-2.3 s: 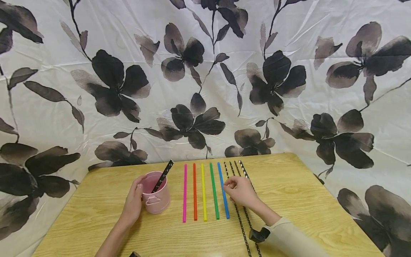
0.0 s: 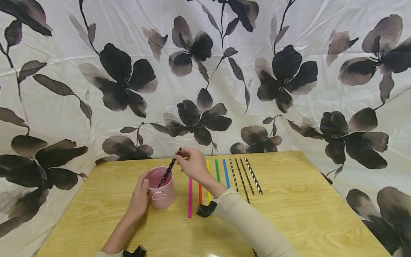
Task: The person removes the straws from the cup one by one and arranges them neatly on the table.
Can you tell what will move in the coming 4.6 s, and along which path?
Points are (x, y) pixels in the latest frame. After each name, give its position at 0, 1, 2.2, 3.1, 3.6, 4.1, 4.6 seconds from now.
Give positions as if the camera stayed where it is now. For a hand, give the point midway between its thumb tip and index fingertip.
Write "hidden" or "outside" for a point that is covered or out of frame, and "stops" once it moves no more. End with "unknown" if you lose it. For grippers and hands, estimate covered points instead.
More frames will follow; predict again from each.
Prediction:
black straw with metallic pattern: (170, 168) (246, 157) (267, 212) (270, 230) stops
right hand: (170, 156) (242, 135) (250, 184) (250, 201) stops

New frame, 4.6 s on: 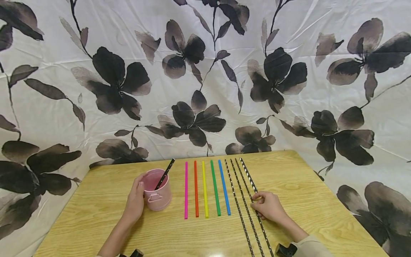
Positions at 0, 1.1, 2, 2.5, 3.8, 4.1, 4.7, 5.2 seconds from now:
black straw with metallic pattern: (262, 227) (261, 226) (255, 221) stops
black straw with metallic pattern: (164, 176) (164, 176) (164, 176) (164, 176) (202, 155) (233, 164) (258, 187) (265, 206)
right hand: (244, 201) (241, 197) (171, 170) (163, 166) (203, 134) (225, 142) (246, 163) (250, 182)

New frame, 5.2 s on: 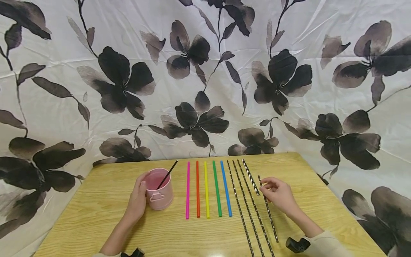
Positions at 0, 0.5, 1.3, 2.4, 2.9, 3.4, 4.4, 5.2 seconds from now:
black straw with metallic pattern: (268, 208) (271, 220) (273, 230) stops
right hand: (253, 184) (255, 196) (254, 204) (253, 204) (254, 204) (241, 179) (173, 169) (164, 168)

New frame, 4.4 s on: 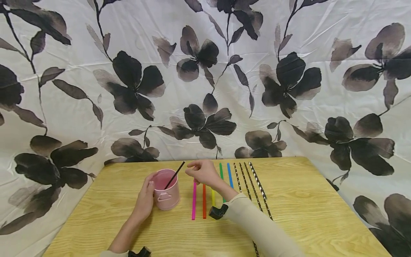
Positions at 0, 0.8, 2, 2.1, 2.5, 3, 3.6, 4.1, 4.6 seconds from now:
plain black straw: (175, 176) (173, 176) (273, 177) (277, 182) (288, 198) (290, 215) (288, 226) stops
right hand: (181, 169) (172, 168) (263, 153) (267, 157) (277, 177) (275, 192) (271, 203) (270, 205) (269, 206)

